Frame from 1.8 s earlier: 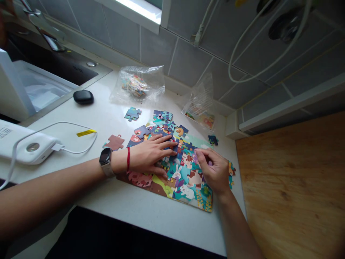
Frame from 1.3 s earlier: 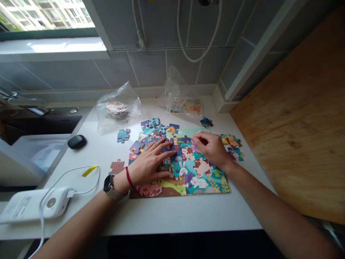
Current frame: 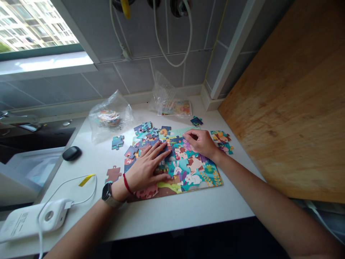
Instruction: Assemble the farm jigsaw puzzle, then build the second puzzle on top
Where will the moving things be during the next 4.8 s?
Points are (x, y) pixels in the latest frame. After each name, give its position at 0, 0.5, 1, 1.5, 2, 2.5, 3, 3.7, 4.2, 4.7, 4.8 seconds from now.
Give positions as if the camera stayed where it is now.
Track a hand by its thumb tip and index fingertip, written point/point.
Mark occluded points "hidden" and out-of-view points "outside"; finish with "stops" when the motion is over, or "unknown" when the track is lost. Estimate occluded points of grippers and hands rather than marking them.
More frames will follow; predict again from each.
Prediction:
left hand: (170, 178)/(171, 151) (168, 172)/(170, 151) (166, 166)/(166, 146) (167, 168)/(167, 148) (168, 169)/(168, 151) (167, 169)/(168, 151) (160, 162)/(160, 142) (156, 162)/(158, 145) (159, 164)/(160, 149) stops
right hand: (183, 135)/(183, 139) (186, 132)/(187, 136) (190, 127)/(191, 132) (189, 129)/(189, 134) (189, 129)/(189, 134) (188, 131)/(187, 136) (189, 130)/(190, 136) (186, 133)/(187, 137) stops

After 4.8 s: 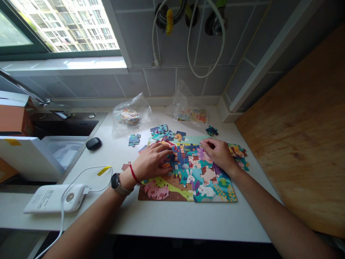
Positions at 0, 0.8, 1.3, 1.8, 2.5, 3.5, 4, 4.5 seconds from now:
left hand: (172, 168)/(175, 155) (172, 166)/(174, 151) (174, 167)/(177, 148) (175, 167)/(178, 151) (176, 174)/(180, 153) (178, 170)/(180, 160) (176, 170)/(181, 167) (175, 170)/(178, 166)

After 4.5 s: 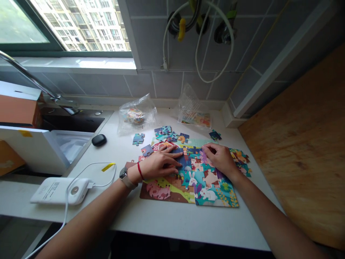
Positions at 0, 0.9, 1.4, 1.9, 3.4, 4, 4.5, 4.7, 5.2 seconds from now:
left hand: (177, 171)/(181, 168) (172, 152)/(174, 153) (170, 152)/(173, 153) (173, 170)/(175, 146) (166, 145)/(169, 142) (165, 144)/(159, 127) (166, 144)/(166, 139) (166, 140)/(166, 129) (162, 134)/(174, 129)

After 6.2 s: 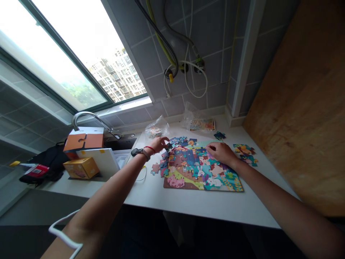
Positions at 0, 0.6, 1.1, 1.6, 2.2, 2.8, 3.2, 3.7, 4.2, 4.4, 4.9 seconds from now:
blue leaf-patterned corner puzzle piece: (168, 147) (167, 181) (168, 181) (171, 184) (169, 182) stops
left hand: (169, 148)/(169, 144) (163, 181)/(165, 179) (166, 188)/(167, 182) (171, 189)/(172, 183) (166, 187)/(168, 184) (164, 188)/(164, 177) (164, 187)/(164, 178) (165, 187)/(166, 179) (164, 186)/(166, 182) (162, 185)/(163, 179) (163, 160)/(166, 153)

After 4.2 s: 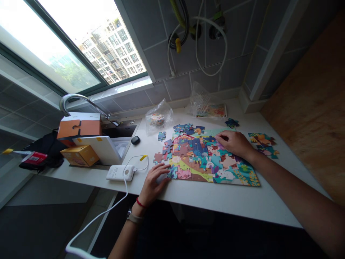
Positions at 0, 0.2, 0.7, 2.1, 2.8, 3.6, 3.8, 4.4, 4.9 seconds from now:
left hand: (168, 177)/(170, 172) (166, 175)/(167, 169) (167, 149)/(169, 141) (174, 139)/(170, 142) (173, 140)/(172, 141) (169, 144)/(169, 139) (165, 152)/(169, 142) (172, 147)/(173, 146) (170, 156)/(172, 147)
right hand: (217, 137)/(216, 140) (217, 137)/(216, 140) (216, 137)/(216, 141) (214, 137)/(215, 139) (179, 139)/(176, 141) (183, 141)/(178, 142) (182, 139)/(178, 141) (181, 139)/(178, 142) (177, 147)/(175, 146)

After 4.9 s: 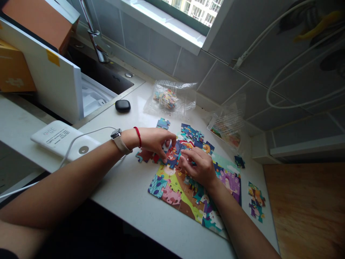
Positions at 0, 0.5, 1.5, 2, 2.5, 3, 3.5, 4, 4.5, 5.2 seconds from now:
teal and red puzzle piece: (160, 156) (160, 156) (160, 156) (160, 156) (160, 156) (160, 156) (160, 156) (157, 152) (159, 155) (166, 170)
left hand: (165, 161)/(171, 149) (155, 158)/(171, 148) (159, 157)/(178, 140) (161, 157)/(178, 141) (162, 158)/(178, 141) (162, 158)/(178, 142) (164, 157)/(175, 137) (146, 162)/(156, 145) (156, 154)/(157, 148) (169, 169)/(164, 162)
right hand: (182, 157)/(178, 153) (173, 165)/(173, 164) (177, 159)/(176, 163) (179, 159)/(177, 163) (178, 160)/(176, 165) (178, 161)/(175, 166) (191, 150)/(181, 154) (191, 150)/(192, 162) (193, 151)/(195, 163) (189, 152)/(195, 163)

